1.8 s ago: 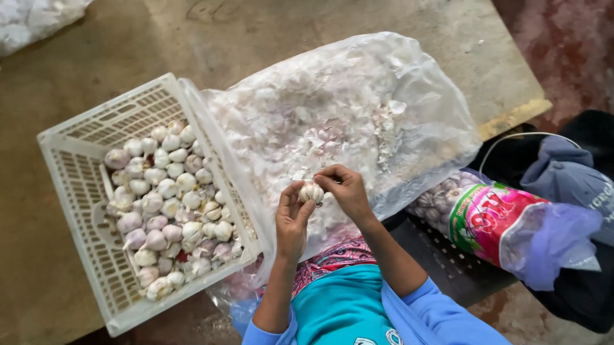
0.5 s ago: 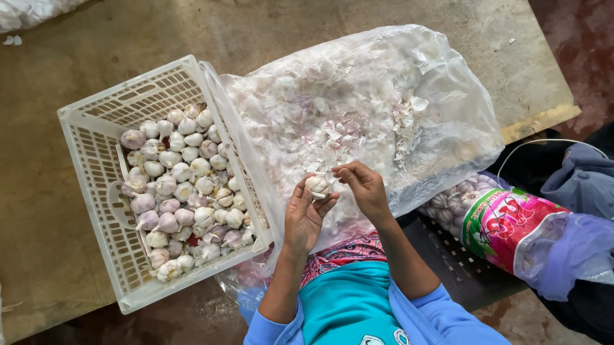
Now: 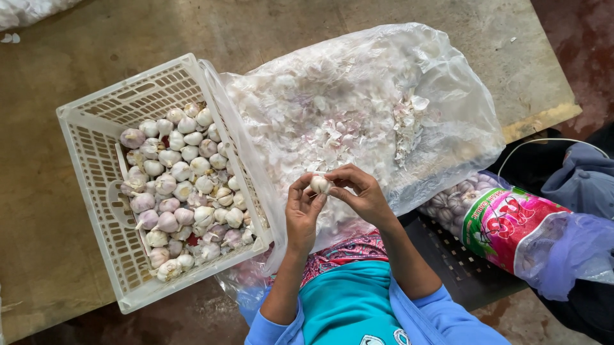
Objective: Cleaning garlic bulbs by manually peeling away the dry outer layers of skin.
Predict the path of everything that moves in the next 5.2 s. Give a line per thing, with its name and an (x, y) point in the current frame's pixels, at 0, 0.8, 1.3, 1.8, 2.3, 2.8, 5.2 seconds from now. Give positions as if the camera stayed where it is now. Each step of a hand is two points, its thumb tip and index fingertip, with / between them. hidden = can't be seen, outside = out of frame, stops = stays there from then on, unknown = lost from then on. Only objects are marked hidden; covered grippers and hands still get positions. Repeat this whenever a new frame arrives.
right hand: (328, 190)/(325, 175) (331, 183)/(329, 184) (339, 174)/(335, 170) (328, 192)/(335, 183) (333, 183)/(334, 185) (332, 190)/(329, 181) (330, 174)/(328, 159)

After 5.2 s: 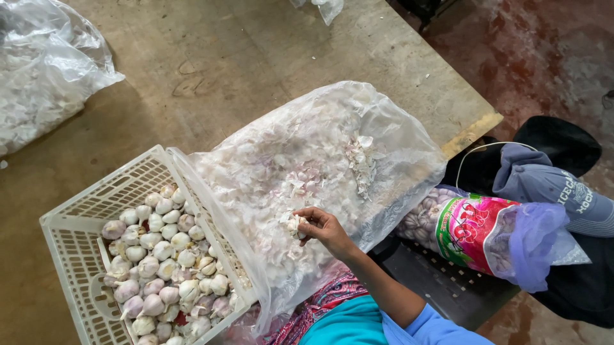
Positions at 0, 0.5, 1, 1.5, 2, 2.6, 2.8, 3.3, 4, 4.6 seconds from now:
right hand: (299, 225)/(295, 212) (298, 225)/(294, 212) (306, 222)/(298, 208) (302, 233)/(301, 214) (300, 236)/(298, 218) (305, 228)/(303, 225) (303, 229)/(299, 224) (301, 236)/(300, 233) (300, 235)/(299, 230) (306, 222)/(308, 223)

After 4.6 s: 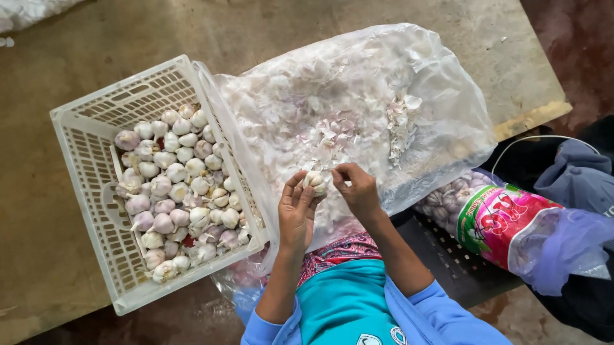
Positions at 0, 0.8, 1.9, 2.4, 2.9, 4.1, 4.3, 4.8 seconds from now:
right hand: (332, 172)/(334, 173) (328, 186)/(329, 180) (323, 187)/(323, 180) (333, 178)/(334, 177) (327, 182)/(327, 183) (330, 180)/(329, 175) (326, 179)/(328, 179) (327, 181)/(327, 186)

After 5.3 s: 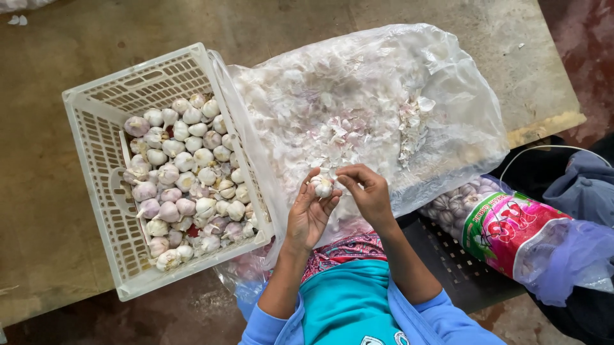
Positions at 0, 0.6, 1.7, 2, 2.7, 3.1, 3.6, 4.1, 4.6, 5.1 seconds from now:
left hand: (312, 185)/(317, 169) (319, 188)/(321, 171) (320, 182)/(317, 166) (315, 180)/(318, 166) (304, 181)/(316, 170) (308, 183)/(310, 173) (310, 183)/(315, 172) (313, 183)/(310, 167) (318, 186)/(309, 166) (324, 189)/(312, 168)
right hand: (337, 177)/(337, 172) (331, 194)/(334, 188) (334, 186)/(331, 184) (328, 192)/(328, 186) (331, 180)/(328, 178) (322, 190)/(321, 186) (334, 182)/(333, 183) (327, 187)/(326, 182) (328, 189)/(328, 183) (330, 187)/(330, 184)

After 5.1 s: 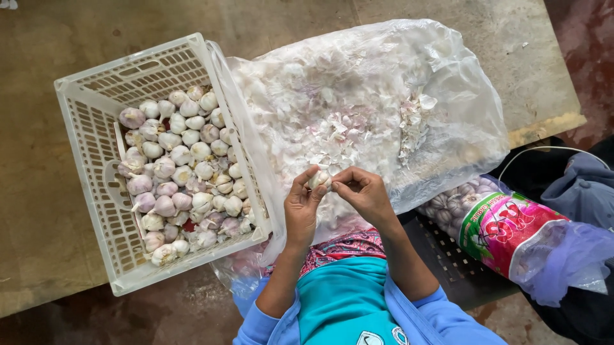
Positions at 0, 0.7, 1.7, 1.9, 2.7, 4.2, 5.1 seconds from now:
left hand: (324, 187)/(312, 165) (319, 182)/(311, 167) (316, 184)/(315, 167) (307, 180)/(317, 166) (317, 181)/(307, 180) (305, 177)/(312, 170) (319, 181)/(312, 175)
right hand: (330, 185)/(330, 182) (332, 181)/(332, 180) (340, 173)/(341, 174) (344, 171)/(341, 165) (329, 184)/(325, 185) (336, 177)/(332, 172) (326, 188)/(330, 175)

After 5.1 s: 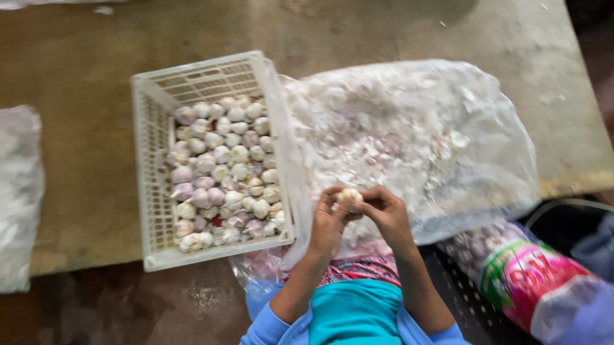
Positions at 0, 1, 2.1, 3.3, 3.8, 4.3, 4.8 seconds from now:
white garlic bulb: (349, 199) (365, 210) (353, 199) (354, 198) (354, 201) stops
left hand: (347, 197)/(341, 190) (373, 222)/(362, 192) (363, 208)/(353, 180) (358, 212)/(349, 184) (343, 205)/(351, 186) (344, 203)/(350, 198) (346, 203)/(353, 193)
right hand: (354, 204)/(359, 192) (372, 198)/(372, 203) (364, 200)/(365, 195) (363, 201)/(362, 202) (369, 199)/(367, 194) (362, 203)/(362, 203) (373, 193)/(376, 191)

